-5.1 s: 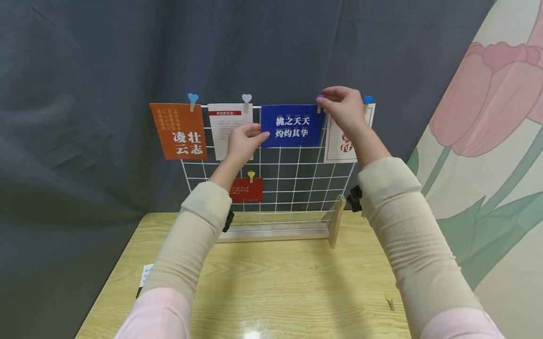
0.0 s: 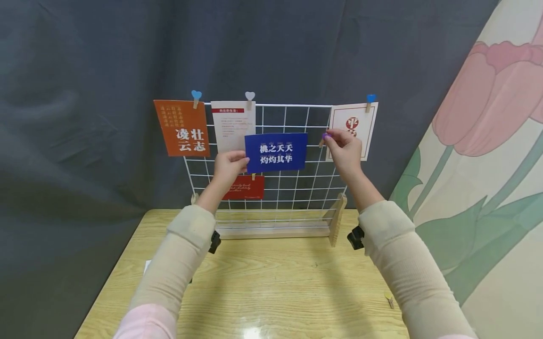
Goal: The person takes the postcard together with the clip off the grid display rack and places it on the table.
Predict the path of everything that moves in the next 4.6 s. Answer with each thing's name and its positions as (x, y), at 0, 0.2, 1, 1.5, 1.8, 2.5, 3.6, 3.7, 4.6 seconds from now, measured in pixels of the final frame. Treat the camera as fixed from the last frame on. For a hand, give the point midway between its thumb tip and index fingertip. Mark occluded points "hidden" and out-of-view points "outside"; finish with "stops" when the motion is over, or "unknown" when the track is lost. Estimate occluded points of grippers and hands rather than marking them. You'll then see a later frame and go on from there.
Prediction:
blue postcard with white characters: (276, 153) (274, 157) (274, 165) (273, 172) (271, 176) (271, 183) (264, 195) (262, 196) (256, 208)
purple heart wooden clip: (324, 139) (323, 145) (326, 158) (323, 164) (323, 167) (323, 174) (323, 184) (323, 186) (325, 196)
left hand: (255, 157) (254, 161) (254, 170) (254, 177) (252, 180) (251, 188) (245, 200) (244, 201) (237, 213)
right hand: (332, 134) (331, 140) (333, 154) (332, 160) (332, 163) (330, 171) (331, 181) (331, 182) (333, 193)

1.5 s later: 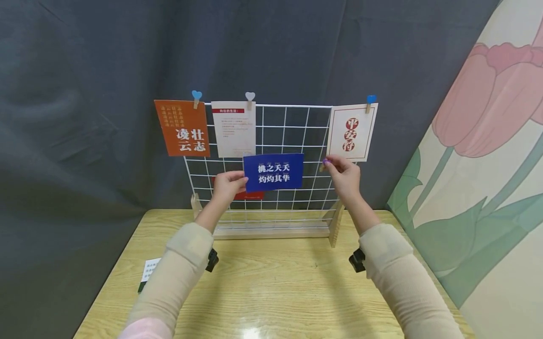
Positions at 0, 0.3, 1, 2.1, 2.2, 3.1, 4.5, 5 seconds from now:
blue postcard with white characters: (273, 172) (271, 176) (270, 184) (264, 195) (262, 196) (256, 208) (246, 229) (242, 235)
purple heart wooden clip: (323, 165) (323, 167) (322, 174) (323, 185) (322, 187) (325, 197) (330, 215) (333, 221)
left hand: (254, 177) (252, 180) (250, 188) (245, 200) (244, 201) (237, 213) (230, 233) (224, 240)
right hand: (332, 160) (331, 163) (330, 172) (331, 181) (331, 183) (333, 193) (338, 211) (341, 218)

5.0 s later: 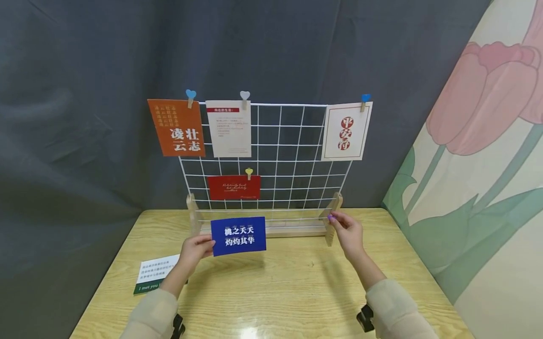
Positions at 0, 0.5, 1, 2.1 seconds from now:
blue postcard with white characters: (238, 235) (237, 244) (231, 253) (210, 269)
purple heart wooden clip: (329, 219) (333, 226) (337, 237) (355, 260)
left hand: (220, 240) (219, 248) (215, 256) (190, 276)
right hand: (337, 216) (341, 223) (345, 234) (364, 257)

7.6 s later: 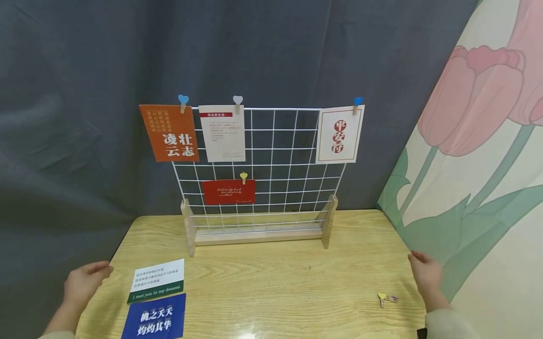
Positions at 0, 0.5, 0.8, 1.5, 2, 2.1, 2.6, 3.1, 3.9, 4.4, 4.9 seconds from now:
left hand: (117, 264) (122, 240) (128, 223) (146, 195) (162, 185) (167, 182) (190, 167) (201, 155) (220, 145) (232, 145) (246, 145)
right hand: (419, 254) (419, 230) (415, 217) (411, 197) (413, 181) (414, 177) (415, 166) (412, 155) (400, 142) (392, 137) (388, 130)

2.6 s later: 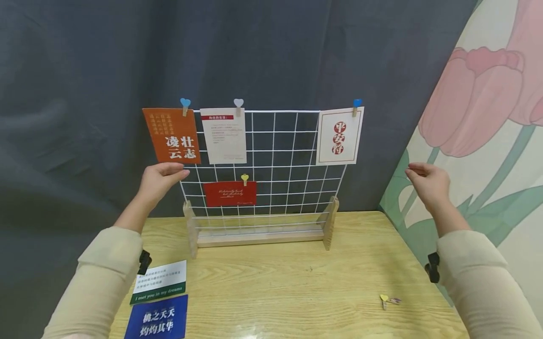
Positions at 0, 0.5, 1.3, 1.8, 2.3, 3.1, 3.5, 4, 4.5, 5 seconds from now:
left hand: (192, 169) (203, 157) (221, 147) (233, 147) (247, 147) (264, 149) (275, 149) (289, 150) (302, 154) (314, 156)
right hand: (415, 167) (412, 156) (400, 143) (392, 138) (388, 131) (381, 122) (376, 118) (375, 110) (370, 99) (366, 96)

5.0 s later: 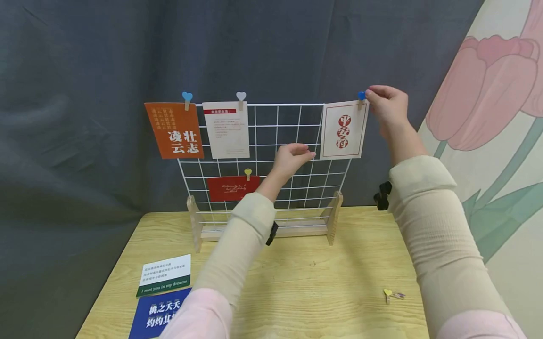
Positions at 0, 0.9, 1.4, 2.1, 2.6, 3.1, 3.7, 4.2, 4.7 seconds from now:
left hand: (318, 151) (327, 149) (328, 148) (330, 149) (329, 147) (326, 147) stops

